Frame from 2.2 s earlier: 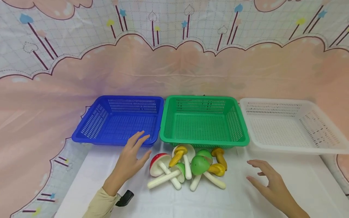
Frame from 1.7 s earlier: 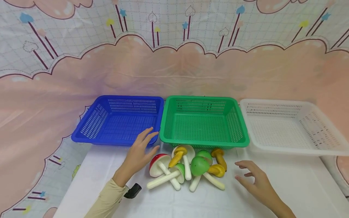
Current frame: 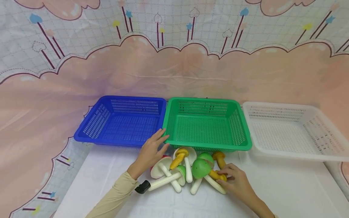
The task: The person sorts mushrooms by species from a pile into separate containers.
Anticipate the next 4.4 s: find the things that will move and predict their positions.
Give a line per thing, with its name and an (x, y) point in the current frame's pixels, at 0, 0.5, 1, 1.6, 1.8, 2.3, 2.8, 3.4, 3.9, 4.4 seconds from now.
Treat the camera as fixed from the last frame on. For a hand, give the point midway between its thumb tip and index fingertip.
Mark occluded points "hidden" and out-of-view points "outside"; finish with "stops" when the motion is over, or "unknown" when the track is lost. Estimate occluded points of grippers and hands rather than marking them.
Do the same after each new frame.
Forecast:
yellow toy mushroom with narrow cap: (218, 176) (222, 176) (235, 173) (247, 165) (250, 163) (261, 154) (268, 144) (270, 137) (271, 139) (269, 142)
right hand: (213, 177) (219, 180) (233, 176) (246, 168) (249, 166) (260, 157) (267, 147) (269, 140) (271, 139) (267, 142)

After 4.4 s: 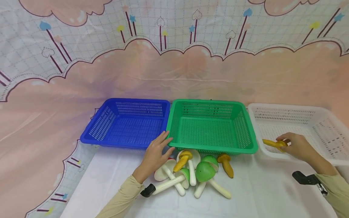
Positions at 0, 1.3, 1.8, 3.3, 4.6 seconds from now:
right hand: (274, 145) (272, 144) (271, 146) (240, 168) (222, 166)

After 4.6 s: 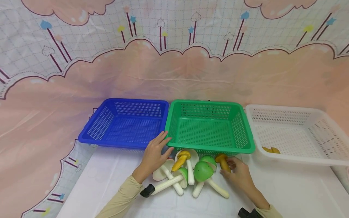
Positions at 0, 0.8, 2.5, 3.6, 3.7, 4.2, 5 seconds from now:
yellow toy mushroom with round cap: (223, 162) (225, 164) (239, 163) (255, 149) (256, 148) (264, 141) (270, 135)
right hand: (220, 166) (222, 167) (238, 168) (254, 153) (255, 152) (263, 145) (269, 139)

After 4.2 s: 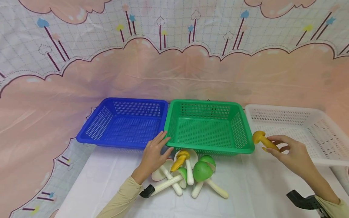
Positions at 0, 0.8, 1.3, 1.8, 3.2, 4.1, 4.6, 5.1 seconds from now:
yellow toy mushroom with round cap: (264, 141) (270, 135) (267, 138) (266, 141) stops
right hand: (263, 145) (269, 139) (264, 139) (265, 140) (233, 147) (197, 154) (183, 156) (178, 159)

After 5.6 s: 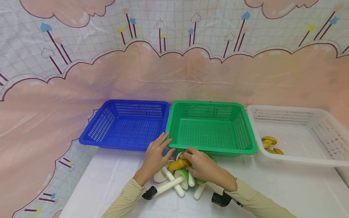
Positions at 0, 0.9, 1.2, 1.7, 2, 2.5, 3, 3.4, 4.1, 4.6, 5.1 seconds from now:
yellow toy mushroom with thick stem: (179, 164) (180, 165) (180, 165) (187, 172) (188, 171) (188, 172) (196, 165) (212, 159) (240, 149) (260, 141) (271, 138)
right hand: (180, 164) (181, 167) (178, 167) (186, 163) (183, 164) (184, 162) (195, 156) (212, 152) (241, 145) (262, 137) (275, 136)

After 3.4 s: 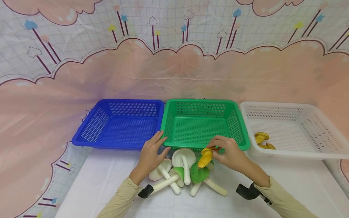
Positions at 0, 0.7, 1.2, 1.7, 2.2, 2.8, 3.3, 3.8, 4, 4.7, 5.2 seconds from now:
yellow toy mushroom with thick stem: (206, 157) (233, 147) (252, 138) (263, 135) (267, 136) (266, 141) stops
right hand: (207, 150) (234, 142) (254, 134) (267, 132) (271, 133) (270, 137) (265, 140) (254, 147) (250, 150) (232, 165) (220, 176)

